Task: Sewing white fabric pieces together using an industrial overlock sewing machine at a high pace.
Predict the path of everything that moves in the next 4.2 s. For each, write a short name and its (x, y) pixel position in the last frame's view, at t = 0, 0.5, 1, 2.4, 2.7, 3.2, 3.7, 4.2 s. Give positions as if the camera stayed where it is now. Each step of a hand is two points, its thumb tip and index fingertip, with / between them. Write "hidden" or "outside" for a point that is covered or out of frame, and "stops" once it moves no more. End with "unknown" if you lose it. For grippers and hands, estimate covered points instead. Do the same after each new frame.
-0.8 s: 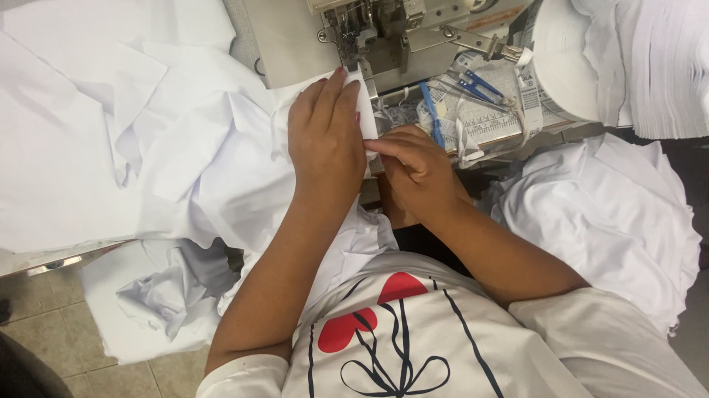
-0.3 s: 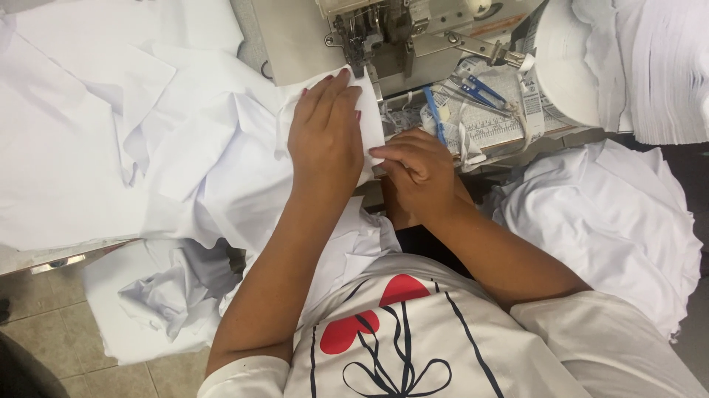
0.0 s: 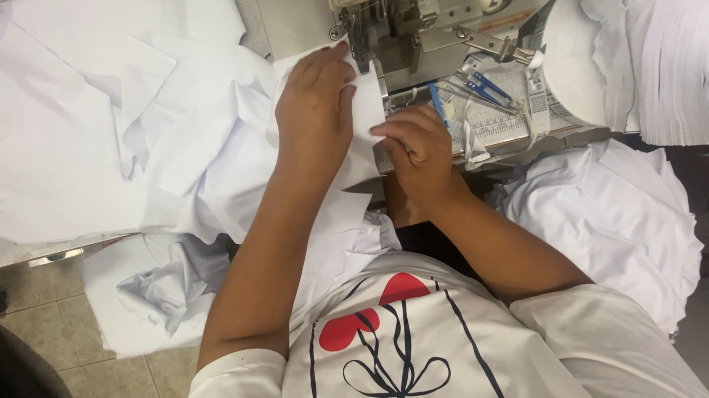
white fabric garment piece: (327, 133) (321, 119) (313, 119) (289, 133) (289, 134) (281, 138) (291, 127) (281, 120)
left hand: (342, 87)/(348, 82) (315, 19)/(320, 12) unknown
right hand: (382, 134)/(373, 133) (367, 128)/(381, 112) (366, 136)/(365, 144) (371, 181)/(354, 182) (367, 185)/(348, 181) (359, 186)/(354, 167) (364, 163)/(373, 142) (382, 162)/(368, 159)

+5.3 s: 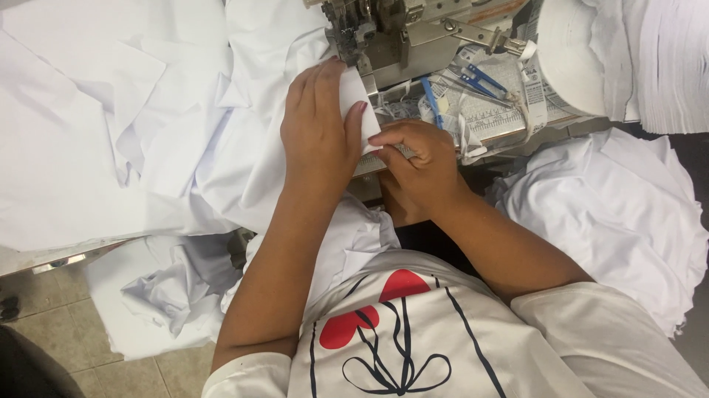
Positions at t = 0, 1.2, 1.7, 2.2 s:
white fabric garment piece: (277, 116) (242, 91) (213, 83) hidden
left hand: (356, 98)/(344, 67) (320, 37)/(317, 26) (238, 22)/outside unknown
right hand: (376, 146)/(372, 143) (366, 95)/(360, 83) (388, 92)/(392, 69) (389, 91)/(383, 84)

